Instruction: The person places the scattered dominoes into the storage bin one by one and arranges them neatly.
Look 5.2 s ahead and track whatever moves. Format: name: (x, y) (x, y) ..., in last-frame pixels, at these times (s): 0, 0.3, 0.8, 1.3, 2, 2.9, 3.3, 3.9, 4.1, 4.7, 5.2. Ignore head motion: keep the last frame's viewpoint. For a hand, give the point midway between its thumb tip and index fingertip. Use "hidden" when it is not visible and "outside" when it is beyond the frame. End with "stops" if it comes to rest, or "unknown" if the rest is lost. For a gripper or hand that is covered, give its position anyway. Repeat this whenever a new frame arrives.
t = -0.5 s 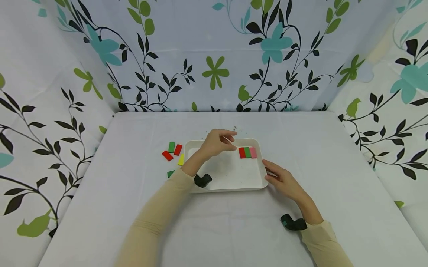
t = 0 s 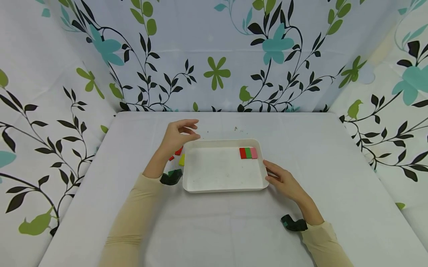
red domino: (171, 157) (171, 157) (171, 157) (171, 157) (169, 155) (168, 154) (166, 150) (183, 131) (196, 129) (227, 136) (233, 147)
left hand: (196, 129) (166, 131) (157, 146) (162, 152) (164, 156) (164, 153) (162, 150) (178, 130) (192, 129) (222, 136) (229, 146)

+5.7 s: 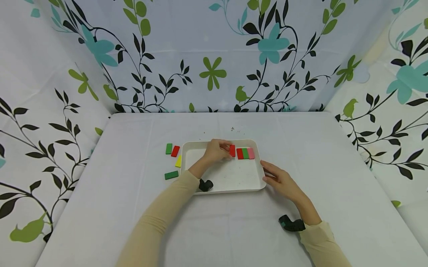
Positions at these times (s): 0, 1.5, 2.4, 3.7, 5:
left hand: (229, 150) (231, 152) (230, 152) (172, 131) (165, 147)

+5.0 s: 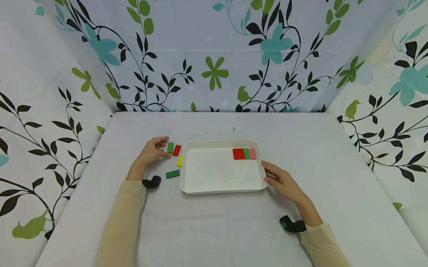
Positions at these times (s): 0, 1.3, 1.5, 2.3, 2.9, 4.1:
light green domino: (171, 148) (171, 148) (170, 147) (168, 139) (186, 127) (226, 140)
left hand: (167, 146) (168, 148) (167, 147) (165, 139) (184, 127) (222, 140)

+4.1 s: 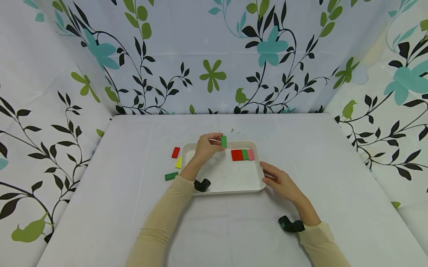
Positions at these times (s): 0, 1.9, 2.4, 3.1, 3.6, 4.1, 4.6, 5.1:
light green domino: (224, 142) (229, 155) stops
left hand: (221, 141) (225, 154) (225, 155) (225, 154) (229, 149) (221, 135) (175, 136) (162, 164)

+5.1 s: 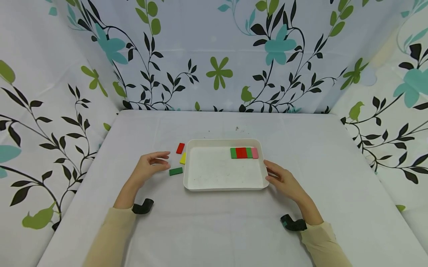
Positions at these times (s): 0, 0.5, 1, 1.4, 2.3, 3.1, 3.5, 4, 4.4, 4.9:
dark green domino: (176, 171) (178, 173) (178, 175) (179, 175) (179, 173) (175, 165) (172, 150) (196, 133) (216, 131) (225, 138)
left hand: (167, 159) (173, 170) (175, 173) (175, 174) (176, 174) (172, 165) (169, 150) (192, 133) (212, 131) (221, 137)

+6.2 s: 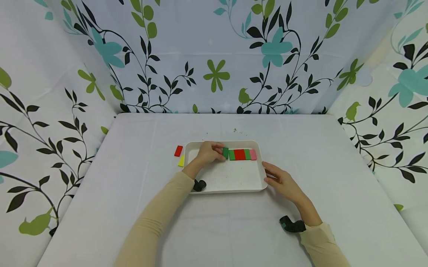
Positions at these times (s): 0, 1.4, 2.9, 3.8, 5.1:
left hand: (222, 153) (222, 154) (170, 138) (173, 149) (175, 149)

